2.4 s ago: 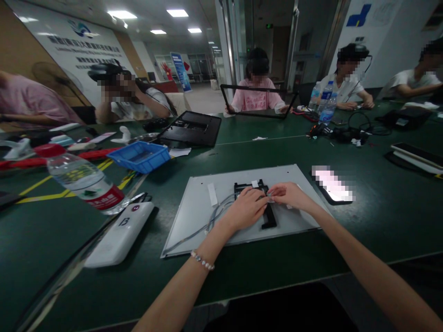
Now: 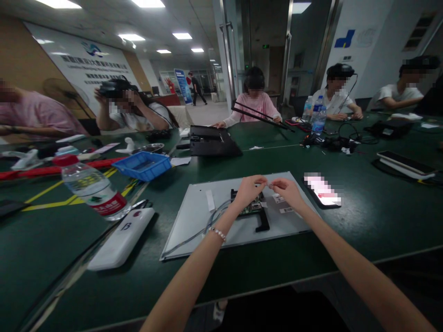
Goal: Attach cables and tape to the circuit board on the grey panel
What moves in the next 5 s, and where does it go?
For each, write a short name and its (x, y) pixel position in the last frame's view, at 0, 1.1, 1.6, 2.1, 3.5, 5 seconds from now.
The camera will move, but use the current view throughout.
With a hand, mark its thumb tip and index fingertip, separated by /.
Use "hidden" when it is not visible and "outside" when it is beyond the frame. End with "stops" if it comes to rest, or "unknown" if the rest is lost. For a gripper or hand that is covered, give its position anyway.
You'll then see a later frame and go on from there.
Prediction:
small white tape piece: (268, 184) (252, 189) stops
left hand: (265, 184)/(268, 184) (257, 205)/(255, 203) stops
right hand: (271, 187)/(270, 185) (253, 189)/(248, 189) (252, 190)/(244, 186) (260, 191)/(253, 182) (260, 194)/(254, 190) (256, 187)/(252, 187)

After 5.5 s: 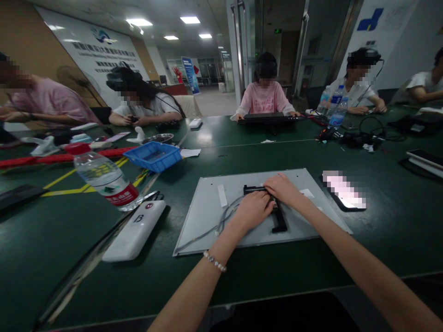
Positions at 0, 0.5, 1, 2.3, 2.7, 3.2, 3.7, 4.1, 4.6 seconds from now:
small white tape piece: (307, 193) (307, 193) hidden (293, 195) (283, 199) stops
left hand: (274, 203)/(272, 201) (274, 202)/(272, 201) (274, 203)/(272, 201) (275, 203)/(273, 199) (273, 202)/(274, 196) (275, 207)/(281, 203) (276, 207)/(282, 203) (263, 194)/(267, 189) (258, 192)/(261, 190)
right hand: (267, 187)/(264, 190) (268, 188)/(264, 189) (274, 185)/(269, 180) (296, 194)/(293, 192) (287, 198)/(283, 197) (282, 201)/(279, 201) (283, 201)/(279, 199) (284, 200)/(280, 198) (284, 206)/(280, 201)

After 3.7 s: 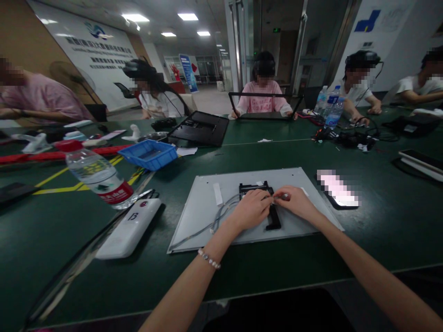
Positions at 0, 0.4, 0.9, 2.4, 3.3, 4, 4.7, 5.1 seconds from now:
long white tape strip: (217, 193) (217, 193) (217, 193) (219, 195) (237, 190) (242, 199) (227, 202) (222, 208)
left hand: (270, 205)/(276, 201) (257, 193)/(262, 188) (252, 191)/(256, 189) (225, 183)/(227, 176) (228, 186)/(226, 186) (235, 193)/(234, 191) (226, 196)/(225, 195) (224, 202)/(223, 202)
right hand: (278, 200)/(274, 198) (278, 199)/(275, 197) (278, 204)/(274, 200) (283, 193)/(279, 191) (282, 193)/(276, 192) (263, 204)/(249, 195) (238, 212)/(234, 214) (232, 220)/(227, 218)

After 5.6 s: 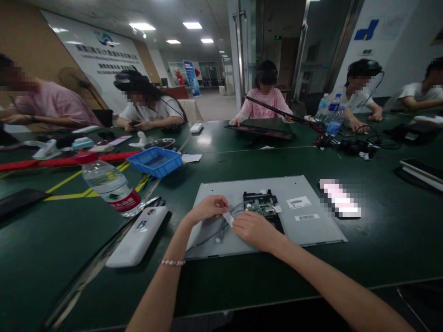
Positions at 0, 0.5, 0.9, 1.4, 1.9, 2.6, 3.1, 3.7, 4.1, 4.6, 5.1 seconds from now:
left hand: (228, 211)/(228, 211) (226, 203)/(229, 200) (225, 220)/(229, 217) (226, 221)/(230, 215) (228, 222)/(233, 217) (229, 222)/(232, 214) (225, 207)/(229, 201) (229, 222)/(229, 214) (226, 212)/(228, 206) (223, 211)/(228, 211) (223, 211)/(227, 210)
right hand: (236, 232)/(236, 233) (236, 233)/(234, 233) (236, 234)/(235, 234) (236, 234)/(234, 234) (235, 247)/(232, 238) (235, 250)/(232, 239) (235, 245)/(232, 240) (236, 239)/(234, 237) (237, 236)/(236, 237) stops

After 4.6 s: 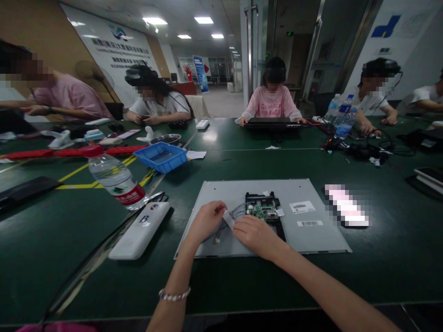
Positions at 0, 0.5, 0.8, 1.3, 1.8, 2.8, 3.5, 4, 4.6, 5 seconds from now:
small white tape piece: (267, 194) (267, 194) (266, 193) (269, 191) (284, 188) (282, 191) (278, 201) (279, 199) (282, 198) (278, 190)
left hand: (223, 210)/(228, 210) (223, 211)/(228, 210) (222, 211)/(228, 209) (222, 213)/(228, 209) (228, 201)/(232, 195) (269, 204)/(273, 200) stops
right hand: (237, 235)/(234, 236) (236, 235)/(233, 235) (265, 199)/(259, 193) (270, 191)/(266, 191) (286, 189)/(282, 188) (280, 195)/(279, 194) (279, 202)/(280, 199) (281, 204)/(279, 198) (285, 196)/(282, 194) (282, 188)/(277, 187)

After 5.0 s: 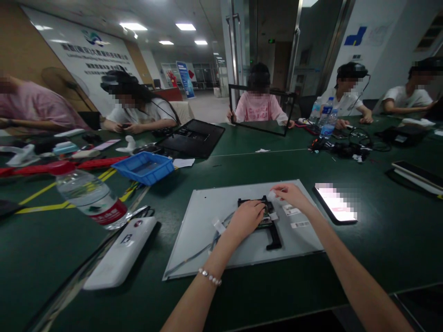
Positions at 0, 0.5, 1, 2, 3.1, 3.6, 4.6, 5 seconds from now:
long white tape strip: (219, 227) (219, 227) (219, 227) (219, 227) (219, 228) (212, 216) stops
small white tape piece: (271, 195) (258, 196) (258, 197) (274, 193) (274, 193) (274, 193) (244, 197) (244, 197)
small white tape piece: (273, 216) (273, 216) (273, 216) (274, 215) (286, 209) (285, 211) hidden hidden
left hand: (264, 210)/(267, 207) (262, 211)/(262, 214) (262, 211)/(263, 212) (223, 204)/(223, 197) (237, 200)/(241, 192) (254, 214)/(249, 195) (253, 215)/(242, 192) (253, 215)/(242, 192)
right hand: (274, 192)/(270, 192) (260, 195)/(254, 194) (260, 200)/(257, 201) (276, 219)/(272, 211) (291, 207)/(288, 205) (281, 201)/(276, 193) (251, 202)/(246, 203) (259, 199)/(253, 195)

